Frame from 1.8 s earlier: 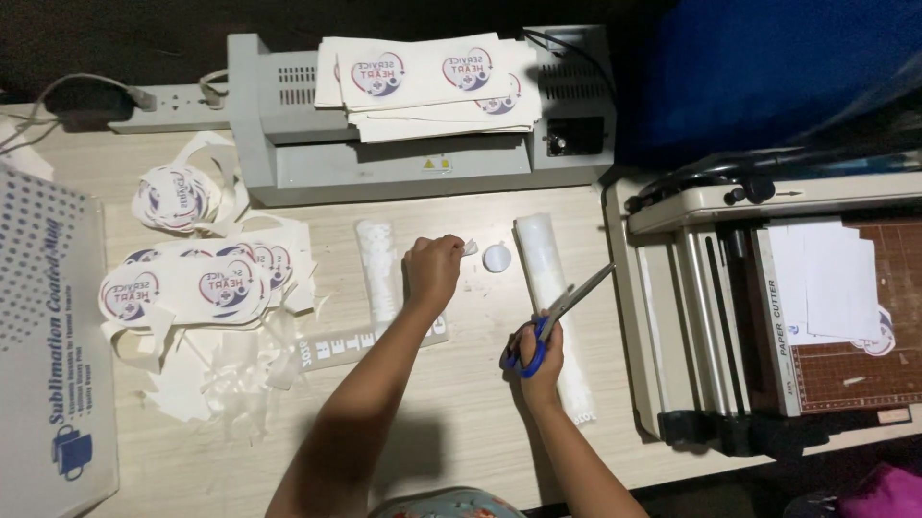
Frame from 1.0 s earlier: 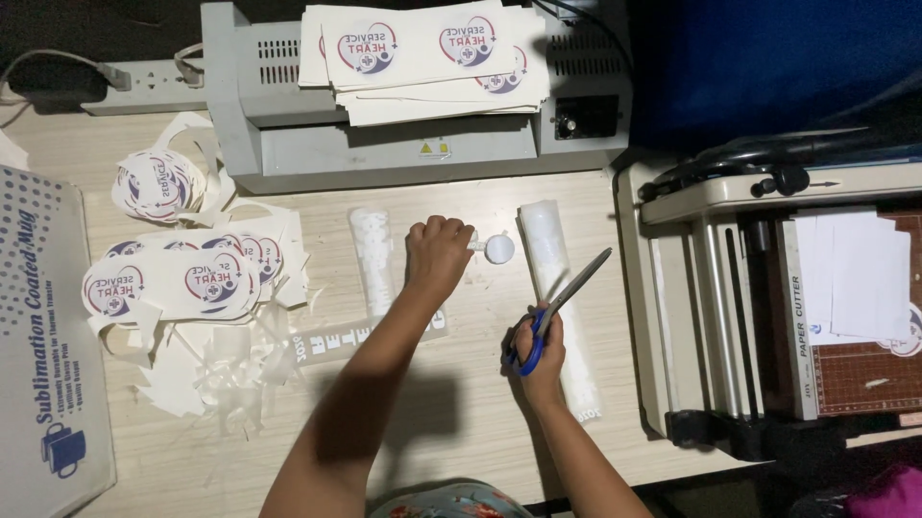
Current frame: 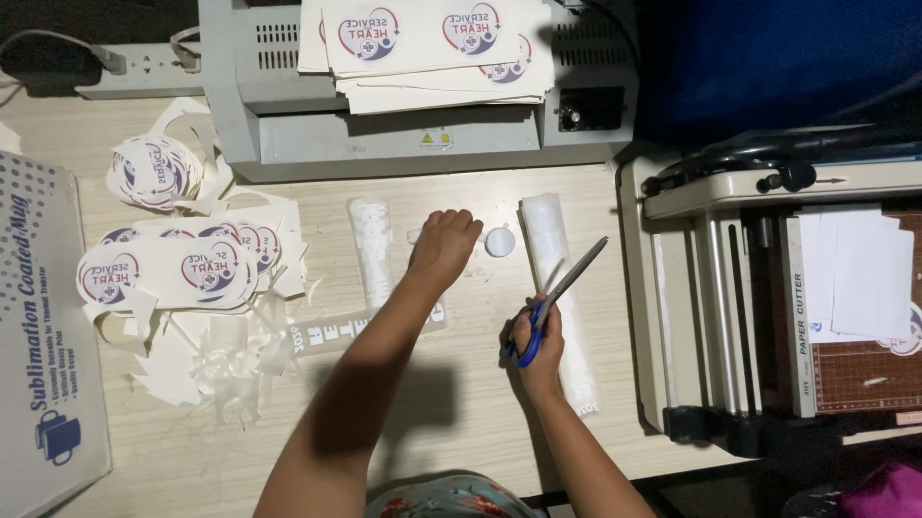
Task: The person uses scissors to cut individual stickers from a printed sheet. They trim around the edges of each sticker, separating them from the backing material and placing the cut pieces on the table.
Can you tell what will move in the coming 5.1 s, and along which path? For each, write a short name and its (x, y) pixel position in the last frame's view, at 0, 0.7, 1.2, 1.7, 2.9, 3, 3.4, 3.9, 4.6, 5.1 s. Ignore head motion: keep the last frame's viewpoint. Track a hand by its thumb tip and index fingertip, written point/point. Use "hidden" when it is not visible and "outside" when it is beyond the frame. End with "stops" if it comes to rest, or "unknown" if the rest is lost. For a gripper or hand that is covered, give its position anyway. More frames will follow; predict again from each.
blue-handled scissors: (545, 305) (453, 288) (436, 304) (434, 351) (386, 459) (383, 462) (384, 455) (389, 439) (390, 461) (448, 330)
translucent COMPLETER lettering strip: (353, 329) (353, 329) (350, 355) (321, 397) (230, 488) (219, 502) outside outside (199, 472) (279, 457)
small white sticker piece: (466, 240) (448, 248) stops
left hand: (462, 239)/(475, 229) (420, 406)/(418, 391) (337, 387)/(315, 360) (307, 362)/(307, 341) (328, 386)/(334, 364) (327, 388)/(330, 367) (332, 386)/(336, 368) (348, 375)/(354, 359) (328, 331)/(320, 307) (399, 343)/(398, 335)
right hand: (522, 316)/(535, 296) (439, 312)/(457, 279) (421, 335)/(429, 291) (402, 393)/(423, 329) outside/(372, 426) outside/(372, 426) outside/(374, 428) outside/(379, 427) outside/(379, 453) (416, 361)/(433, 316)

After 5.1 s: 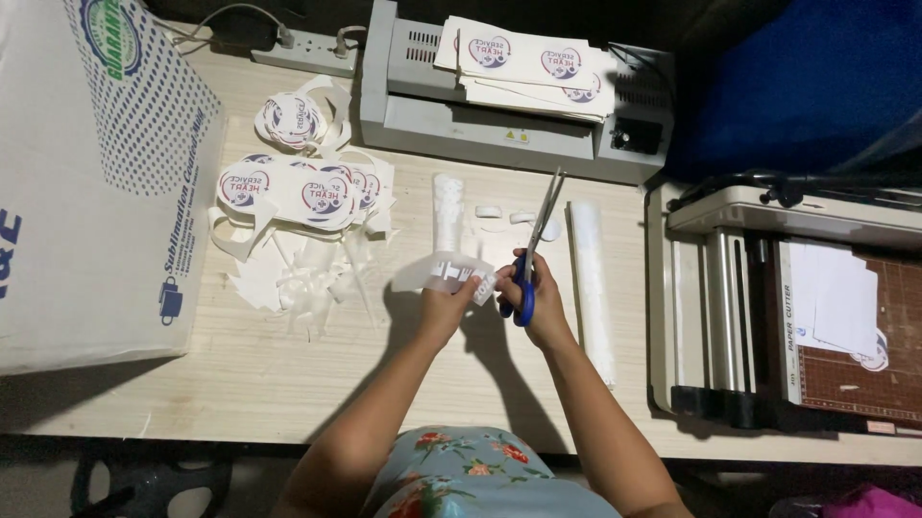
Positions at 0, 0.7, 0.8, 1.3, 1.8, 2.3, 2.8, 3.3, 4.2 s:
blue-handled scissors: (529, 259) (556, 255) (556, 254) (504, 325) (493, 320) (496, 319) (493, 318) (503, 311) (567, 265)
translucent COMPLETER lettering strip: (439, 269) (414, 288) stops
small 2026 sticker: (486, 288) (507, 288) (509, 288) (489, 237) (487, 237) (488, 236) (484, 240) (497, 244) (509, 275)
left hand: (477, 278)/(473, 277) (474, 300)/(487, 310) (489, 293)/(495, 293) (485, 244)/(487, 245) (482, 246)/(485, 247) (482, 245)/(484, 246) (479, 243)/(481, 246) (491, 251)/(493, 254) (503, 288)/(500, 272)
right hand: (501, 278)/(514, 252) (526, 278)/(540, 251) (528, 278)/(541, 250) (496, 377)/(491, 311) (489, 376)/(473, 316) (492, 374)/(475, 314) (474, 364)/(475, 321) (486, 352)/(484, 312) (525, 287)/(542, 251)

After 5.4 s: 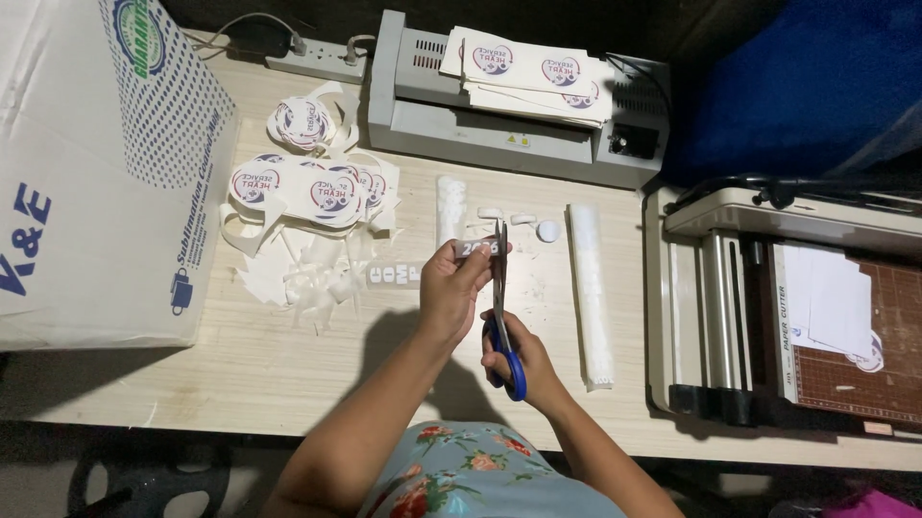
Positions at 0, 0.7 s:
blue-handled scissors: (500, 317) (556, 276)
small 2026 sticker: (480, 248) (521, 291)
left hand: (485, 249)/(485, 246) (513, 295)/(515, 295)
right hand: (479, 358)/(480, 320) (524, 304)/(534, 271)

